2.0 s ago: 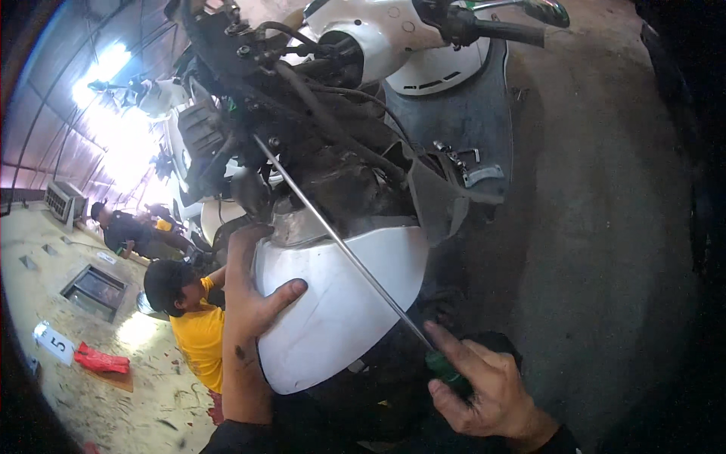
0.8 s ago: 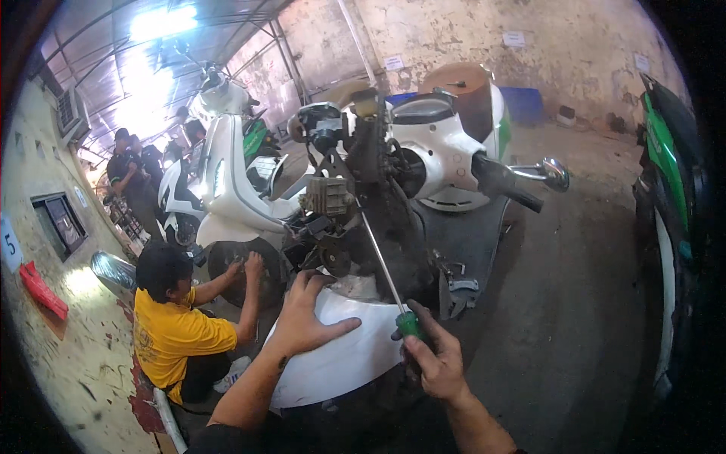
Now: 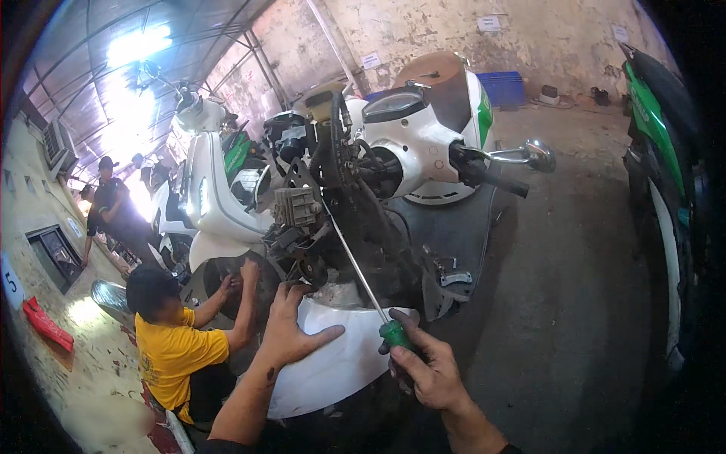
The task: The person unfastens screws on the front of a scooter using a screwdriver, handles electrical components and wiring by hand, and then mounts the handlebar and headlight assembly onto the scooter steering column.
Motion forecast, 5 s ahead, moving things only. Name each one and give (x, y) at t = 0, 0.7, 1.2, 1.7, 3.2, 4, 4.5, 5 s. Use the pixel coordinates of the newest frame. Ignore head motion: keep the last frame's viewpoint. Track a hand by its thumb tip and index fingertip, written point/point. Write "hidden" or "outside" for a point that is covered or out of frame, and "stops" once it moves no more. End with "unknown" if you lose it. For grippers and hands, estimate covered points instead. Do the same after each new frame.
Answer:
left hand: (338, 326)/(310, 287) (340, 328)/(312, 287) (355, 270)/(365, 257) (354, 257)/(361, 244) (338, 237)/(353, 236) (336, 234)/(351, 231) (338, 234)/(353, 233) (339, 230)/(350, 226)
right hand: (396, 348)/(392, 319) (397, 342)/(389, 313) (408, 332)/(400, 312) (403, 357)/(423, 345) (410, 342)/(409, 344) (401, 355)/(402, 347) (387, 355)/(407, 331) (393, 362)/(411, 344)

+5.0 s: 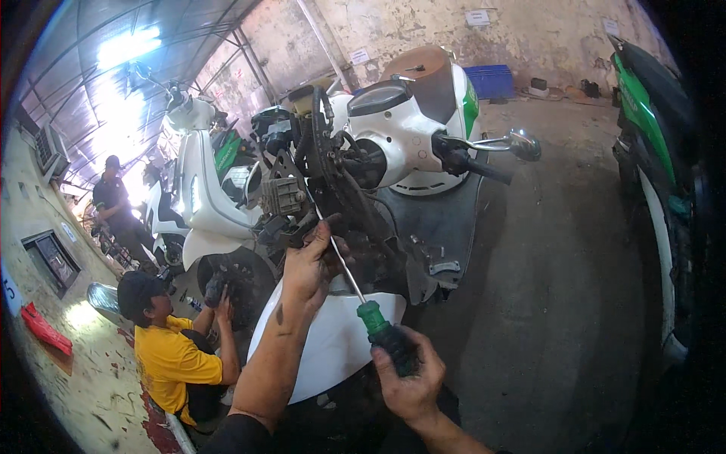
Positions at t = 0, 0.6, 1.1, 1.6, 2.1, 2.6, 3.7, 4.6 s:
right hand: (379, 346)/(397, 329) (399, 336)/(397, 331) (383, 347)/(401, 332) (401, 337)/(382, 341) (390, 346)/(394, 341) (399, 349)/(408, 332) (384, 351)/(394, 324) (377, 350)/(387, 324)

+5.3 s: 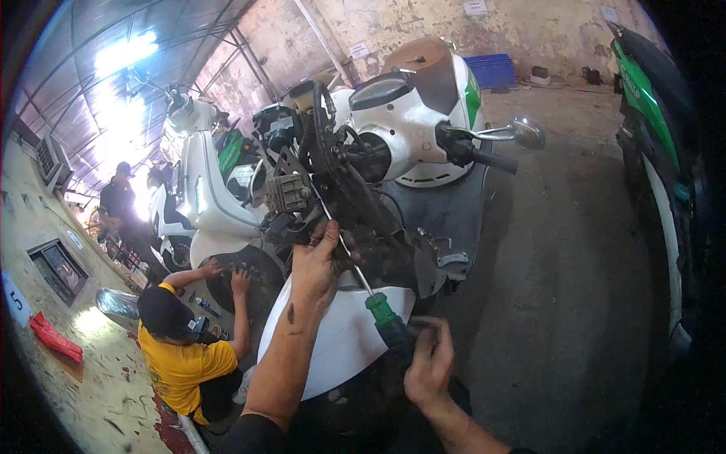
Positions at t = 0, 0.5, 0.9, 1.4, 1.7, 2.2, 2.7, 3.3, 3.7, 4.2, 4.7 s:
long screwdriver with green and black handle: (363, 277) (366, 283) (359, 277) (359, 281) (357, 276) (358, 278) (363, 275) (366, 281) (362, 279) (362, 276) (412, 293)
left hand: (335, 220)/(339, 223) (334, 221)/(338, 219) (329, 220)/(337, 221) (335, 226)/(339, 214) (333, 224)/(337, 214) (333, 223)/(340, 215) (249, 159)/(245, 158) (278, 103)/(279, 104) (276, 103)/(278, 104) (276, 101)/(277, 103) (263, 129)/(264, 114)
right hand: (415, 327)/(411, 323) (400, 341)/(424, 319) (396, 343)/(412, 321) (401, 336)/(403, 320) (401, 333)/(393, 330) (403, 334)/(402, 315) (379, 341)/(402, 309) (384, 327)/(390, 315) (384, 324)/(398, 301) (390, 309)/(385, 302) (435, 369)/(439, 349)

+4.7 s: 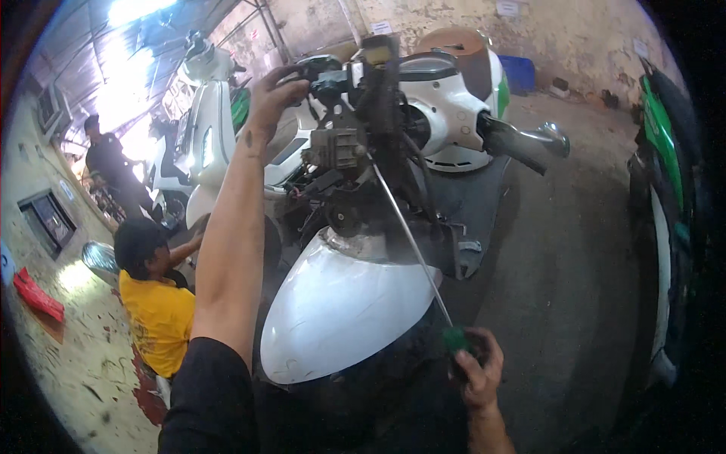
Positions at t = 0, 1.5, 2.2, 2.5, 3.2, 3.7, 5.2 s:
long screwdriver with green and black handle: (427, 270) (577, 240) hidden hidden (437, 237) stops
bunch of keys with black heads: (456, 47) (456, 47) (456, 47) (456, 47) (456, 47) hidden (418, 42)
left hand: (297, 81)/(297, 67) (322, 126)/(315, 128) (341, 142)/(337, 136) (346, 165)/(346, 157) (377, 164)/(374, 154) (428, 108)/(419, 133) (369, 184)/(369, 178)
right hand: (454, 349)/(456, 329) (572, 271)/(577, 271) (479, 259)/(485, 247) (471, 248)/(472, 247) (450, 39)/(452, 43) (444, 56)/(451, 57) (447, 59)/(435, 62)

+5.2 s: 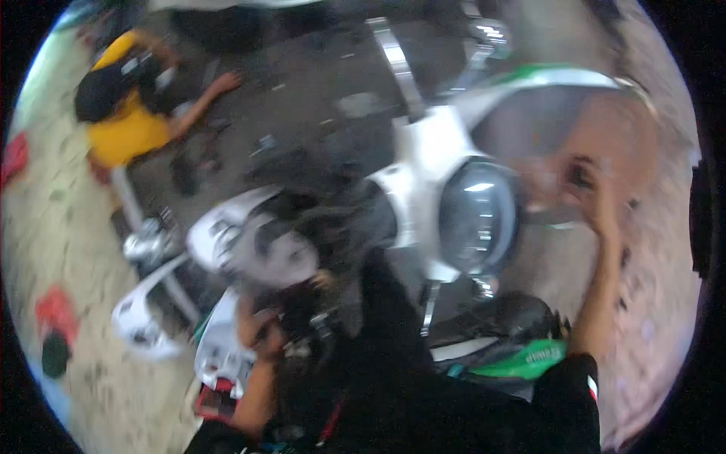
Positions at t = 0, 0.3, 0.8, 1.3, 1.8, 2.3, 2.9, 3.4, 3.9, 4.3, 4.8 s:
bunch of keys with black heads: (579, 177) (597, 183) (329, 228) (309, 234) (331, 208) (320, 219) hidden hidden hidden hidden hidden
left hand: (271, 308)/(274, 306) (269, 314)/(273, 310) (272, 311)/(277, 304) (281, 294)/(277, 292) (246, 303)/(241, 295) (251, 340)/(249, 333) (208, 332)/(201, 320) unknown
right hand: (570, 185)/(571, 156) (601, 187)/(606, 163) (329, 213)/(334, 209) (298, 233)/(328, 230) (327, 197)/(350, 200) (314, 223)/(308, 180) (266, 232)/(255, 189) (234, 243)/(222, 225) (257, 268)/(245, 240) (280, 276)/(241, 221) (247, 212)/(237, 215)

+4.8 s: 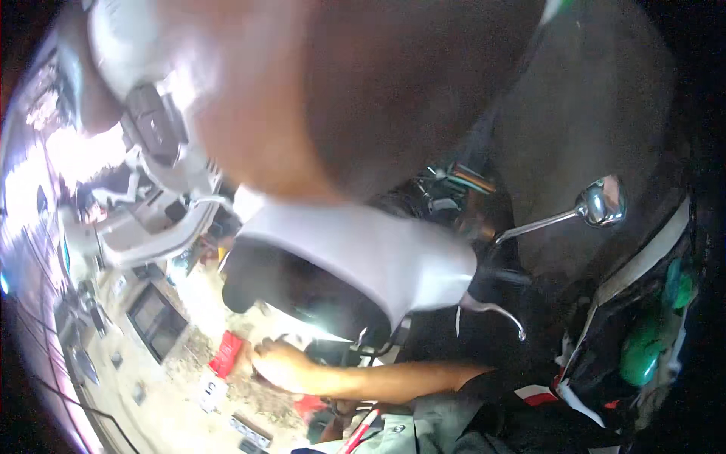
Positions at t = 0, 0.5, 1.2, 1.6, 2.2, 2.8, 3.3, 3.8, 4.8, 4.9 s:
bunch of keys with black heads: hidden hidden (277, 320) (277, 326) (278, 309) (279, 316) (280, 304) (264, 311) hidden hidden
right hand: (249, 361)/(260, 355) (248, 367)/(258, 344) (263, 332)/(271, 301) (267, 333)/(270, 312) (266, 316)/(277, 296) (268, 325)/(279, 302) (268, 311)/(281, 297) (260, 327)/(267, 301) unknown

